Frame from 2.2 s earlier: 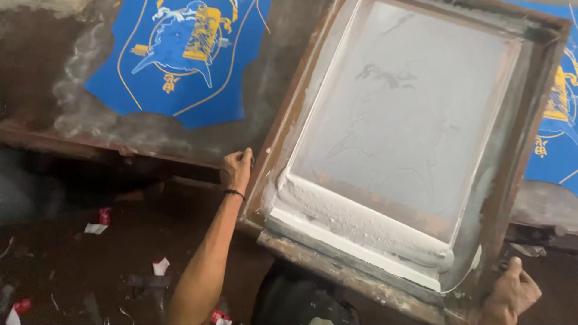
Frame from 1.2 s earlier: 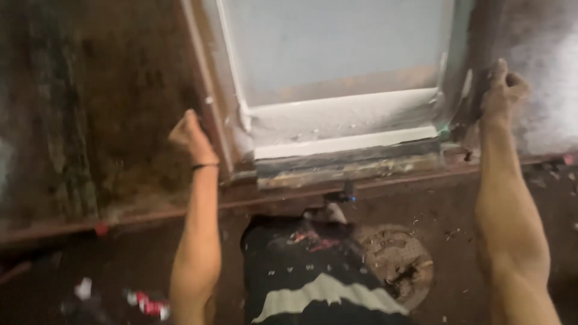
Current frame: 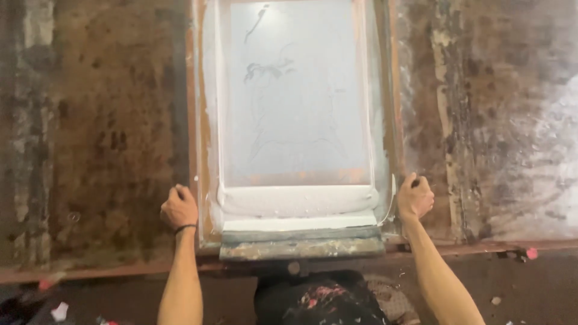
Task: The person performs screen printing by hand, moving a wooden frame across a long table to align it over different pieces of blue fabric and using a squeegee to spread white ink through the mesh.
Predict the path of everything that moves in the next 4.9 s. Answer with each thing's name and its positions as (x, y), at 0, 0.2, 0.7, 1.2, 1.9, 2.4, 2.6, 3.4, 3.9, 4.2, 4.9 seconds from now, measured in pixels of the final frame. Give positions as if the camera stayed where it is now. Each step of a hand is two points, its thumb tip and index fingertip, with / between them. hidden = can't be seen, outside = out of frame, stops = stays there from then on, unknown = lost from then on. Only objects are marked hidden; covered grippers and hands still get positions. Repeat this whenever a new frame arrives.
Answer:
squeegee: (302, 245) (302, 245) (299, 236) (314, 200) (310, 182) (308, 166) (312, 207) (304, 9) (304, 111) (302, 186) outside
left hand: (179, 182)/(182, 191) (182, 181)/(183, 189) (217, 219)/(213, 216) (254, 211)/(241, 205) (250, 201)/(244, 185) (248, 181)/(240, 167) (251, 217)/(244, 203) (248, 12)/(241, 2) (238, 115)/(234, 105) (237, 186)/(231, 172) outside
right hand: (412, 173)/(412, 181) (410, 175)/(413, 181) (366, 250)/(363, 224) (384, 206)/(378, 195) (378, 194)/(370, 175) (381, 172)/(372, 160) (384, 206)/(373, 192) (369, 6)/(366, 1) (374, 112)/(365, 96) (374, 182)/(366, 166) outside

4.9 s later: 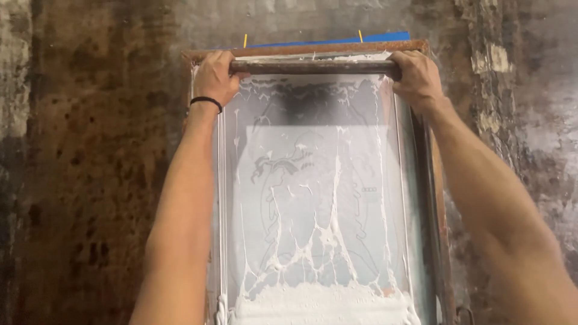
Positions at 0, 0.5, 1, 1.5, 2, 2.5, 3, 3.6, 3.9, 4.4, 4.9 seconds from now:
wooden screen printing frame: (316, 203) (316, 203) (316, 203) (316, 203) (316, 203) (307, 215) (306, 210) (292, 219) (290, 220) (291, 210) (302, 217)
squeegee: (314, 67) (317, 193) (316, 317) outside outside stops
left hand: (243, 73)/(230, 64) (250, 203)/(239, 196) outside/(233, 317) outside outside (171, 292)/(176, 299) (160, 278)/(167, 284) (156, 288)/(162, 294) (155, 291)/(163, 297) (150, 288)/(156, 307) (163, 289)/(170, 298)
right hand: (394, 75)/(391, 64) (395, 194)/(387, 186) outside/(395, 319) outside outside (443, 292)/(449, 285) (470, 282)/(461, 288) (467, 289)/(462, 295) (471, 293)/(465, 298) (465, 279)/(458, 288) (472, 270)/(467, 288)

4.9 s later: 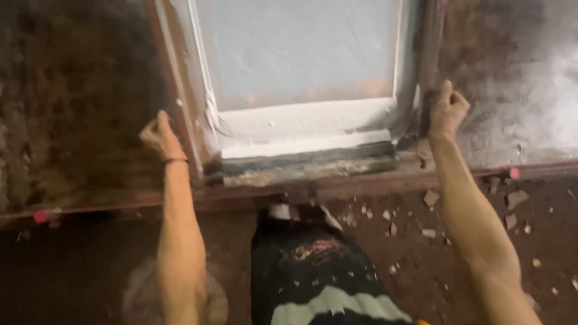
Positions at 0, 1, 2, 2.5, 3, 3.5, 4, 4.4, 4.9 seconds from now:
wooden screen printing frame: (296, 32) (308, 10) (306, 2) stops
squeegee: (309, 166) (309, 166) (323, 119) (320, 97) (319, 96) (323, 100) outside outside (311, 99)
left hand: (164, 109)/(172, 122) (177, 115)/(181, 127) (253, 138)/(238, 133) (249, 107)/(233, 93) (245, 114)/(236, 102) (246, 104)/(240, 94) outside outside (229, 105)/(224, 83)
right hand: (451, 79)/(444, 101) (442, 95)/(440, 106) (402, 115)/(396, 107) (404, 89)/(397, 76) (405, 94)/(394, 83) (414, 94)/(402, 77) outside outside (403, 84)/(391, 65)

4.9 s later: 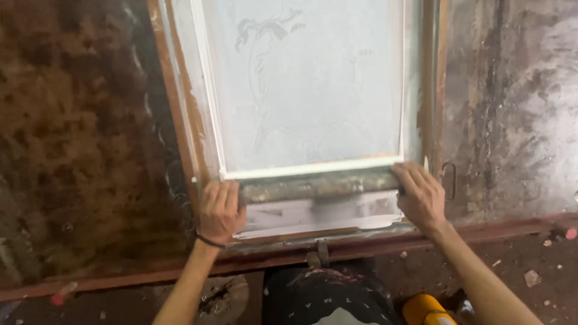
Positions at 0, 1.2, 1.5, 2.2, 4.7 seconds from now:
wooden screen printing frame: (307, 81) (307, 81) (307, 81) (307, 81) (308, 66)
squeegee: (318, 186) (321, 23) (315, 99) (325, 201) (305, 227)
left hand: (238, 199)/(235, 180) (241, 27)/(233, 16) (234, 110)/(230, 96) (253, 228)/(245, 218) (178, 134)/(180, 146)
right hand: (408, 184)/(395, 168) (405, 24)/(400, 19) (404, 102)/(396, 95) (423, 217)/(409, 204) (480, 143)/(463, 150)

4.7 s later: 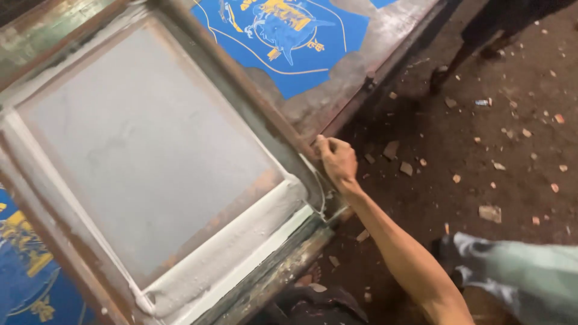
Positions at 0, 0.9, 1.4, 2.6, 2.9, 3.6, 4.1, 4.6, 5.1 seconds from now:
wooden screen printing frame: (158, 167) (159, 187) (180, 185) (178, 198) (182, 178) stops
squeegee: (266, 284) (266, 284) (266, 284) (266, 284) (271, 275) (267, 243) (238, 228) (250, 235) (263, 242)
left hand: (89, 296)/(99, 305) outside outside outside outside (210, 317)/(200, 320) (188, 299)/(171, 302) (204, 305)/(187, 310) (199, 312)/(187, 307)
right hand: (319, 137)/(318, 145) (320, 131)/(319, 141) (327, 147)/(325, 160) (313, 176)/(316, 165) (304, 239)/(297, 227) (316, 205)/(312, 201) (299, 192)/(291, 189) (302, 193)/(293, 196) (311, 192)/(298, 194)

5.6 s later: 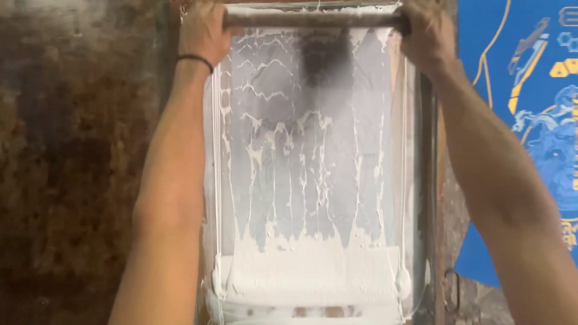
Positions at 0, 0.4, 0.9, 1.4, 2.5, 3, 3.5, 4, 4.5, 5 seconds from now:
wooden screen printing frame: (314, 172) (314, 172) (314, 172) (314, 172) (314, 172) (314, 172) (309, 165) (303, 148) (299, 172) (310, 173)
squeegee: (313, 20) (322, 71) (316, 258) (307, 15) (316, 271) (306, 312) (290, 323) stops
left hand: (237, 30)/(228, 11) (244, 79)/(228, 71) (236, 265)/(228, 254) (229, 27)/(215, 15) (239, 280)/(228, 267) outside/(221, 309) (165, 219)/(159, 223) (145, 217)/(150, 224) (139, 238)/(145, 242) (147, 235)/(154, 242)
right hand: (407, 29)/(406, 21) (408, 72)/(409, 70) (412, 270)/(398, 252) (397, 28)/(393, 25) (408, 288)/(398, 278) (385, 324)/(380, 306) (433, 270)/(445, 263) (449, 254)/(446, 261) (460, 237)/(452, 252) (439, 262)/(436, 269)

